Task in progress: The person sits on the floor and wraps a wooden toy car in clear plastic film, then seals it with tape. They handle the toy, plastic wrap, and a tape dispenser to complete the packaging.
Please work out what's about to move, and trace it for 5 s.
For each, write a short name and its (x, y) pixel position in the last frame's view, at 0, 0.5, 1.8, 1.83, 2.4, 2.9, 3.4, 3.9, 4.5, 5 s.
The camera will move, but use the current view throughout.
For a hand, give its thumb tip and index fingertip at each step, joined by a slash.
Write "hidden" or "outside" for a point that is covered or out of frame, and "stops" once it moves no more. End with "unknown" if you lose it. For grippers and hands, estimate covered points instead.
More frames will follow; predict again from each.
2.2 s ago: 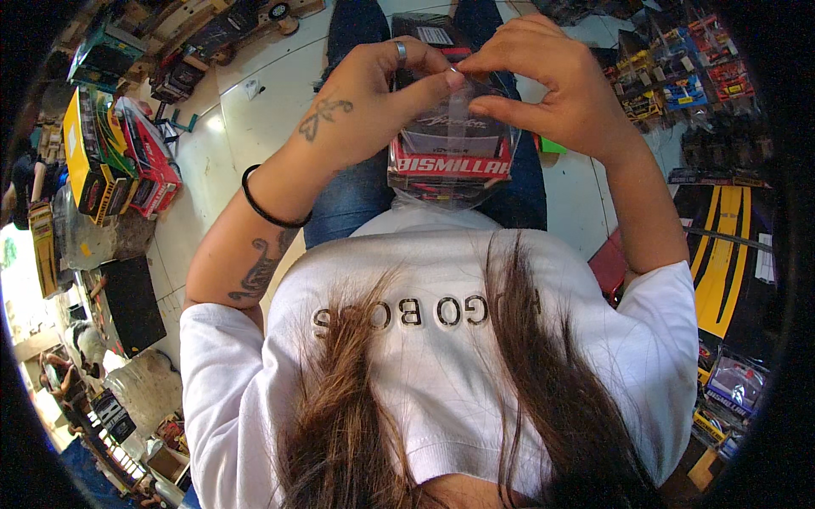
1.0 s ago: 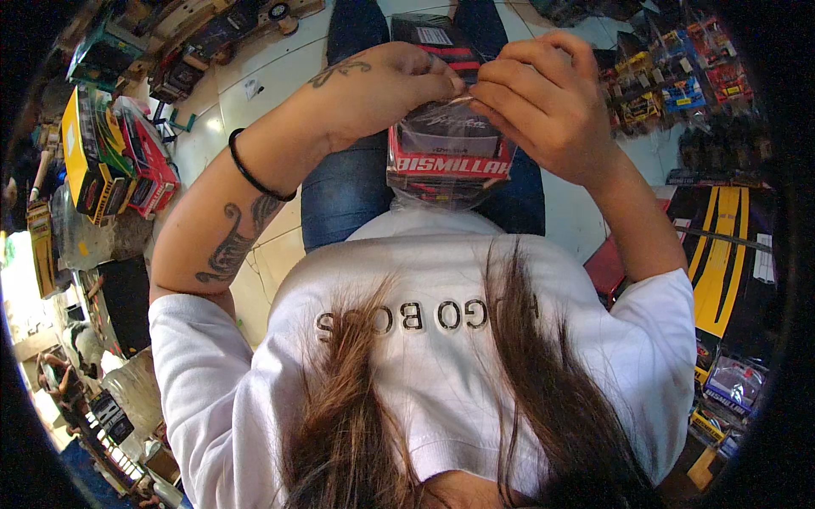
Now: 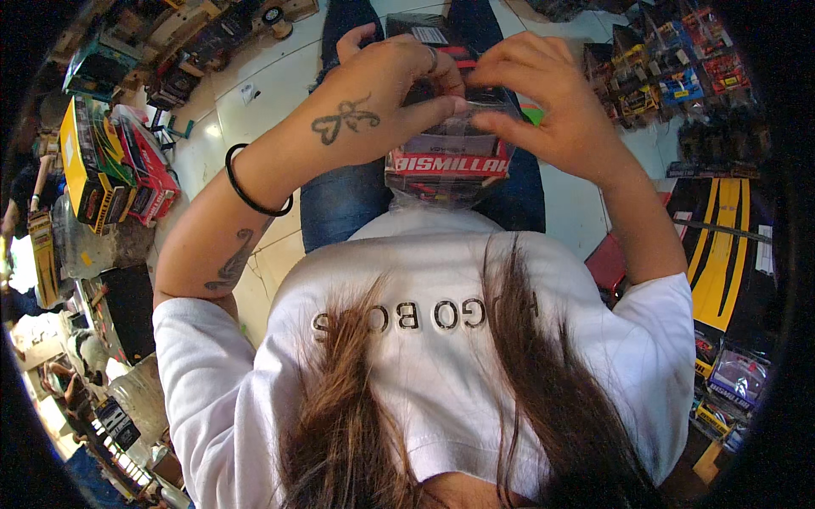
left hand: (442, 114)/(432, 98) (447, 105)/(441, 98) (438, 105)/(435, 91) (439, 105)/(436, 92) (434, 124)/(430, 113) (379, 119)/(376, 103) (442, 115)/(433, 95) (434, 120)/(430, 100) (427, 121)/(422, 106) (415, 140)/(418, 98)
right hand: (487, 104)/(497, 89) (474, 116)/(481, 99) (465, 124)/(476, 110) (465, 124)/(476, 108) (485, 122)/(493, 100) (471, 130)/(476, 116) (474, 125)/(477, 106) (464, 124)/(460, 103) (475, 129)/(485, 110) (465, 121)/(473, 112)

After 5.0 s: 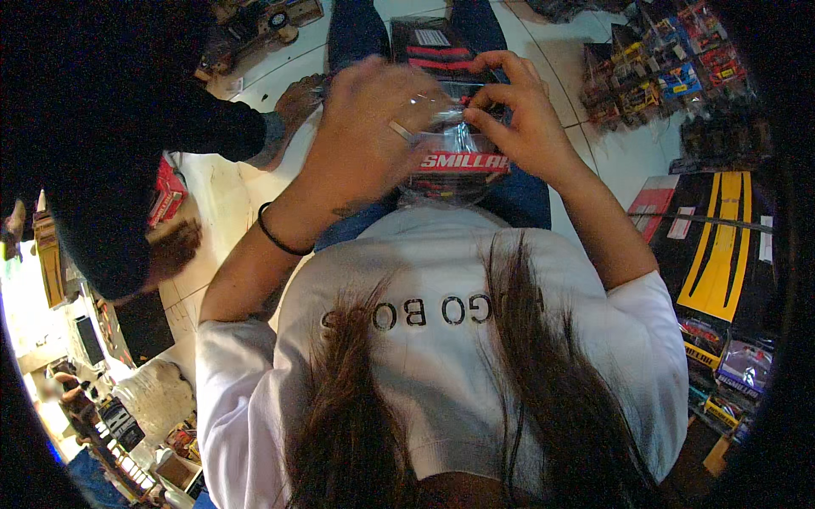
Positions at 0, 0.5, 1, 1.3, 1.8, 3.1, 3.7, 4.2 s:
red and black toy truck in clear plastic wrap: (451, 117) (452, 111) (505, 81) (499, 68) (488, 64) (474, 72) (480, 71) (480, 77)
green and orange tape dispenser: hidden hidden (569, 135) (597, 120) (653, 92) (590, 170) (574, 184) (618, 188)
left hand: (422, 138)/(425, 97) (408, 188)/(450, 118) (516, 140)/(520, 72) (509, 143)/(507, 91) (507, 135)/(505, 99) (500, 138)/(512, 92) (498, 129)/(543, 118) (489, 145)/(532, 129)
right hand: (470, 120)/(477, 110) (501, 92)/(491, 74) (551, 88)/(550, 76) (531, 143)/(545, 122) (682, 128)/(677, 95) (610, 203)/(621, 151) (580, 211)/(580, 160) (635, 219)/(635, 182)

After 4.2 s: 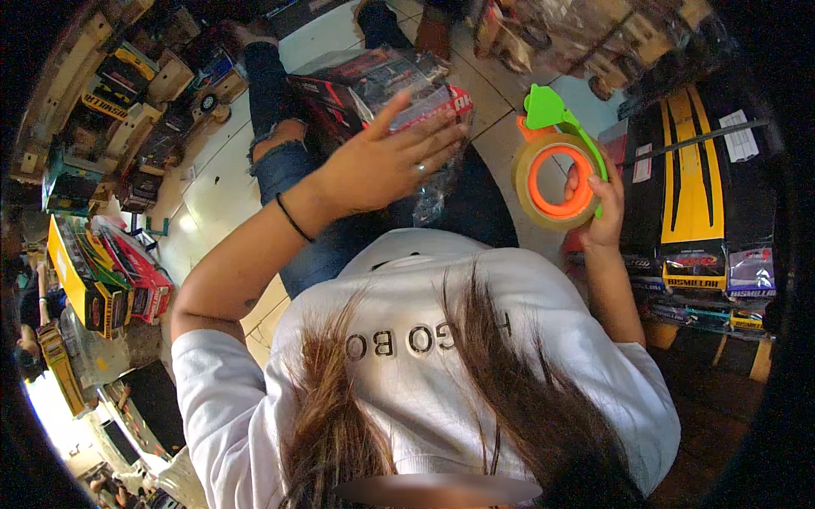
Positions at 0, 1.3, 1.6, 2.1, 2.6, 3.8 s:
red and black toy truck in clear plastic wrap: (388, 108) (456, 89) (471, 97) (512, 200) (507, 243) (489, 94)
green and orange tape dispenser: (558, 160) hidden hidden hidden hidden (609, 219)
left hand: (417, 168)/(451, 138) (347, 92)/outside (392, 139)/outside (480, 294)/(354, 30) (445, 357)/(359, 110) (377, 87)/outside
right hand: (586, 182)/(575, 147) outside outside (564, 244)/(570, 166) (567, 240)/(582, 202) (548, 155)/(567, 147)

